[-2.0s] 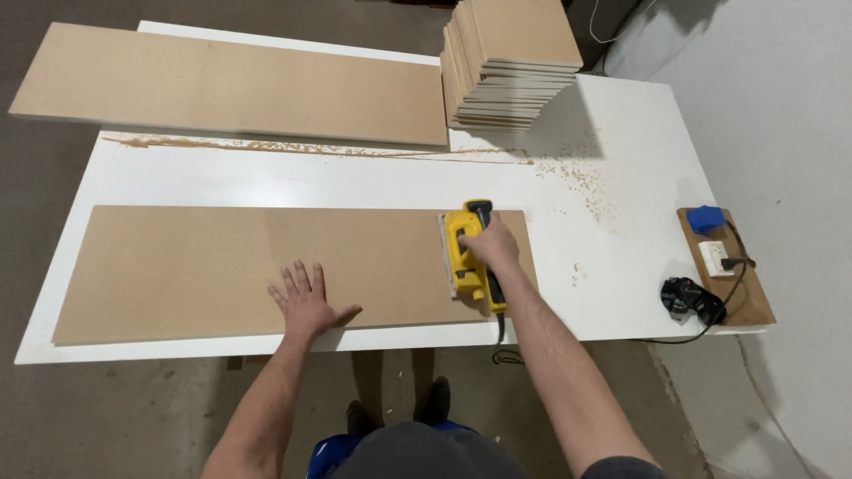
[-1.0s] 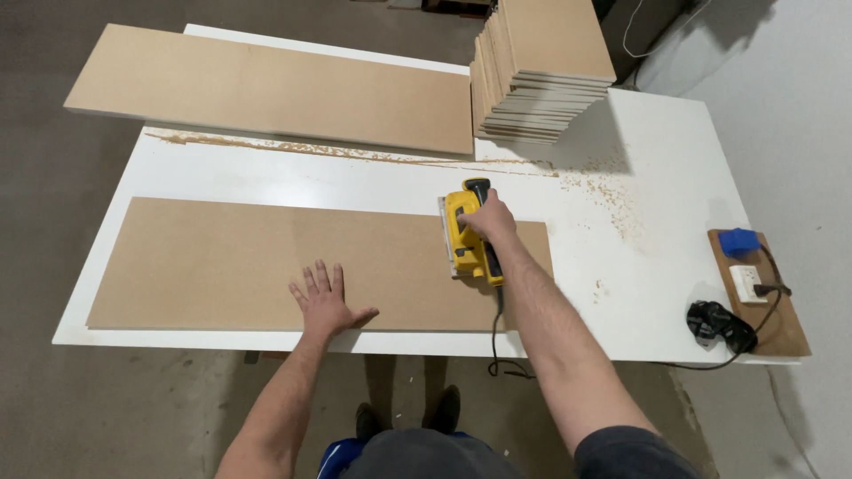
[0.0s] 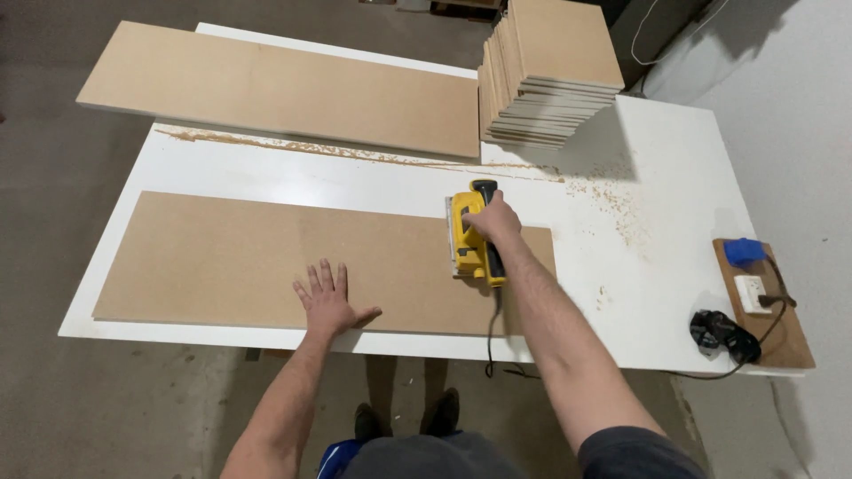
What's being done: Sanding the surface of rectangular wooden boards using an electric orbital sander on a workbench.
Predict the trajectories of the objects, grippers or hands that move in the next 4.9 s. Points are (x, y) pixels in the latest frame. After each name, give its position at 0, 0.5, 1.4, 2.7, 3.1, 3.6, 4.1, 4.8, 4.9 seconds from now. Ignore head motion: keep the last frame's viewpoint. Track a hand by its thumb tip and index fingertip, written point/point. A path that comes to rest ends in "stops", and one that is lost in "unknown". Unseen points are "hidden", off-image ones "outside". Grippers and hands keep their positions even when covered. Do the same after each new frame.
yellow and black electric sander: (474, 233) (524, 235) (553, 303) (511, 236) (557, 244) (478, 244) (483, 257) (532, 290) (510, 288)
right hand: (465, 219)/(491, 198) (517, 217)/(551, 206) (541, 297)/(571, 277) (502, 221)/(534, 212) (549, 224)/(584, 219) (465, 232)/(494, 215) (471, 250)/(498, 230) (518, 276)/(552, 264) (495, 278)/(527, 264)

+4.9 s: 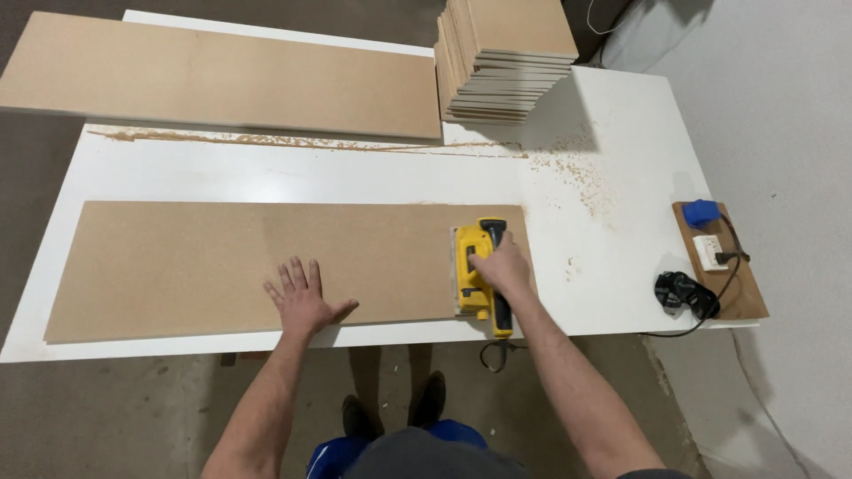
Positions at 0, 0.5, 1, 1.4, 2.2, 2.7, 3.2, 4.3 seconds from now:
yellow and black electric sander: (479, 271) (404, 289) (504, 293) (532, 262) (406, 222) (360, 220) (446, 248) (272, 218)
left hand: (360, 300)/(313, 260) (359, 302)/(313, 260) (356, 299)/(312, 258) (358, 302)/(313, 259) (363, 302)/(317, 259) (363, 299)/(318, 258) (352, 294)/(315, 257) (205, 313)/(164, 259)
right hand: (463, 262)/(494, 246) (392, 284)/(415, 257) (493, 291)/(521, 269) (520, 250)/(553, 235) (391, 213)/(414, 188) (351, 218)/(368, 189) (435, 243)/(452, 220) (260, 210)/(282, 184)

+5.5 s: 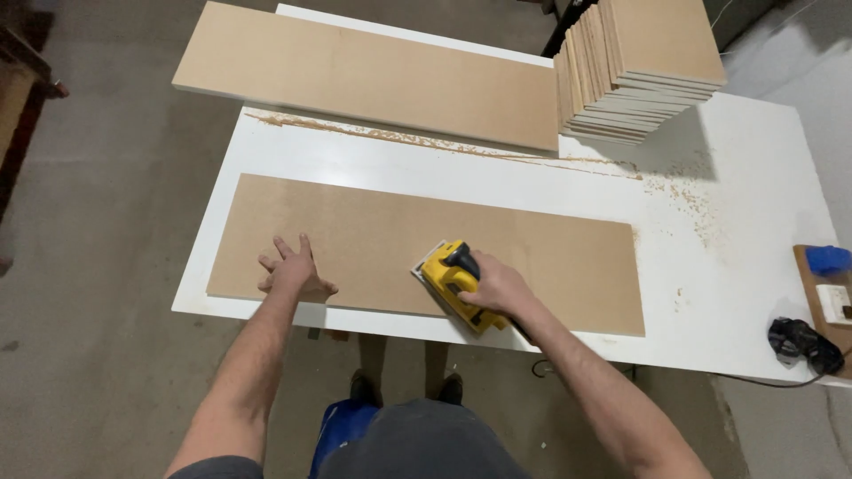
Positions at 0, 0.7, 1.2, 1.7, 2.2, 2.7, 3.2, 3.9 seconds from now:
yellow and black electric sander: (455, 283) (419, 283) (526, 309) (433, 292) (405, 286) (527, 293) (441, 262) (440, 227)
left hand: (338, 293)/(304, 236) (333, 293)/(302, 235) (333, 290)/(302, 235) (328, 289)/(302, 233) (287, 285)/(270, 229) (271, 283)/(240, 230) (281, 285)/(245, 231) (279, 284)/(245, 231)
right hand: (455, 298)/(466, 256) (420, 301)/(424, 256) (547, 330)/(535, 285) (449, 313)/(437, 271) (422, 309)/(412, 266) (542, 314)/(539, 268) (453, 279)/(449, 239) (435, 237)/(458, 207)

